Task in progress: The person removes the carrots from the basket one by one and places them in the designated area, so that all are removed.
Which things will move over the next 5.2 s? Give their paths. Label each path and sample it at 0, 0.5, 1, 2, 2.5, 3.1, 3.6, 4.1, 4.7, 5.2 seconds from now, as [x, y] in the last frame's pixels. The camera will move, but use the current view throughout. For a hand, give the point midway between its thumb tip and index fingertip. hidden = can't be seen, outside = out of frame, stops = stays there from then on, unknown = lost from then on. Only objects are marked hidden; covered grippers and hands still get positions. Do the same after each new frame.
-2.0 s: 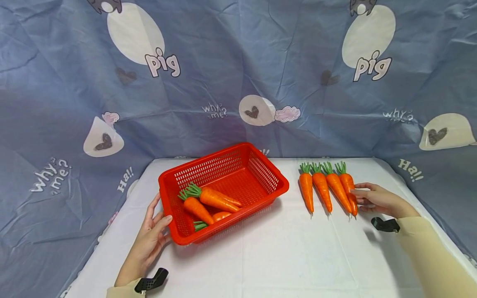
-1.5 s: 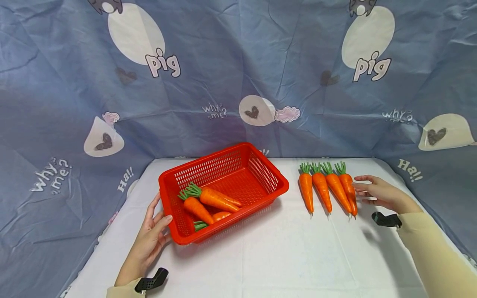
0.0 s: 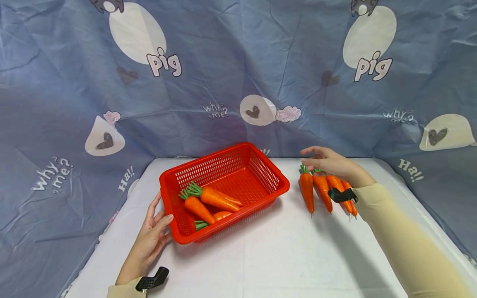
right hand: [295, 158] [270, 158] [250, 164] [221, 181] [210, 188] [205, 195] [206, 195] [206, 195] [208, 189] [210, 184]

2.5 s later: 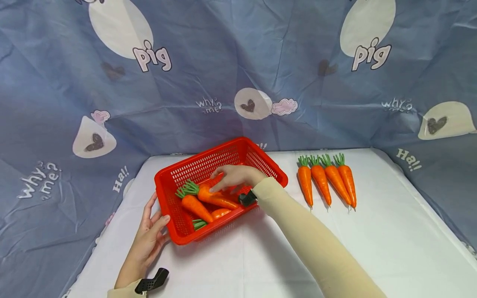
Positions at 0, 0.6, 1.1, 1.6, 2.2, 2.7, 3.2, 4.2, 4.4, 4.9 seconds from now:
orange toy carrot with green top: [212, 197] [212, 197] [211, 197] [211, 198] [213, 193] [215, 188] [219, 182] [235, 181] [241, 185] [257, 191]
right hand: [206, 186] [202, 193] [202, 194] [202, 193] [204, 188] [206, 183] [208, 175] [222, 171] [230, 175] [247, 180]

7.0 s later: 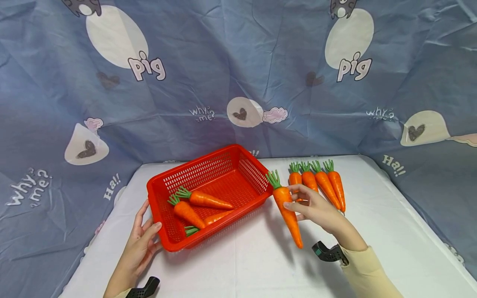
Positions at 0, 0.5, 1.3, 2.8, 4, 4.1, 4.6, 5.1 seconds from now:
orange toy carrot with green top: [287, 211] [293, 218] [304, 233] [322, 249] [317, 249] stops
right hand: [279, 198] [285, 203] [297, 218] [315, 235] [310, 234] stops

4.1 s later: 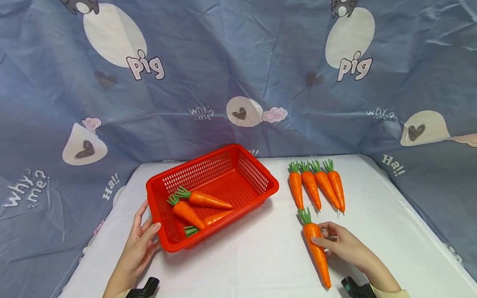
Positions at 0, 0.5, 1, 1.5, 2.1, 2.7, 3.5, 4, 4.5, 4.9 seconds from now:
orange toy carrot with green top: [316, 248] [314, 246] [314, 246] [313, 245] [300, 246] [301, 247] [309, 247] [311, 248] [312, 250] [305, 256]
right hand: [309, 233] [308, 231] [309, 230] [308, 230] [305, 233] [294, 236] [300, 234] [300, 234] [302, 232] [307, 224]

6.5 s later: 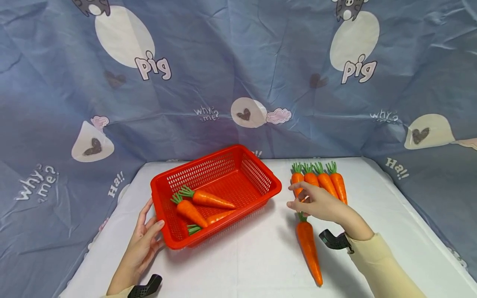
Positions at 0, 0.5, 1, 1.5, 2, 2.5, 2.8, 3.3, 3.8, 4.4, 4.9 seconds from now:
right hand: [283, 198] [266, 188] [246, 181] [226, 179] [209, 181] [204, 185] [203, 190] [204, 198] stops

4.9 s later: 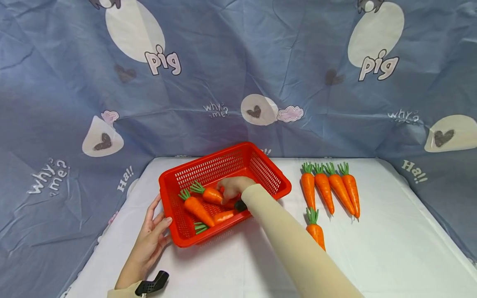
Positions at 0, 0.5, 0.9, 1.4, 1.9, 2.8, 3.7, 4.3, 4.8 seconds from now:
orange toy carrot with green top: [218, 198] [219, 188] [221, 181] [225, 172] [234, 169] [250, 171] [272, 177] [286, 184] [295, 189]
right hand: [214, 197] [214, 186] [215, 179] [219, 171] [227, 166] [243, 169] [266, 175] [281, 181] [290, 185]

